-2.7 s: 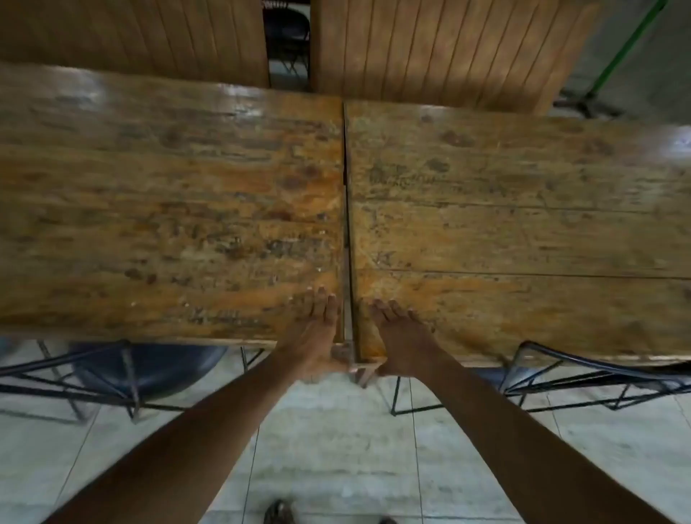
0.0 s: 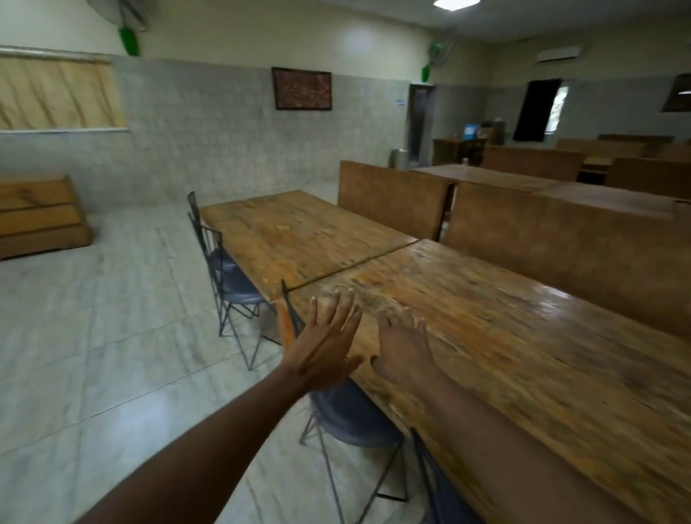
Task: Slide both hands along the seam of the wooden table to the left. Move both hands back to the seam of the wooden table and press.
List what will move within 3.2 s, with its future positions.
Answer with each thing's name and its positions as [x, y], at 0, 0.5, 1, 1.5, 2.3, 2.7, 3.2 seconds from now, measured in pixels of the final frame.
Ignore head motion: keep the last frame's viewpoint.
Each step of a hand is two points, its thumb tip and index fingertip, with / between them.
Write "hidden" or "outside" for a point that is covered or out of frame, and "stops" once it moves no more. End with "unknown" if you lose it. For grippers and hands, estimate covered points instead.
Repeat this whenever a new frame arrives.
orange-brown wooden table: [302, 236] [302, 236] [302, 236] [302, 236] [292, 239] [292, 235] [285, 225]
left hand: [360, 354]/[354, 303] [264, 274]/[260, 246] [243, 265]/[252, 240] [274, 276]/[286, 270] [286, 286]/[298, 283] [295, 284]/[306, 281] [295, 284]/[307, 280]
right hand: [371, 355]/[382, 307] [262, 269]/[274, 245] [254, 270]/[270, 254] [292, 280]/[308, 276] [303, 285]/[316, 283] stops

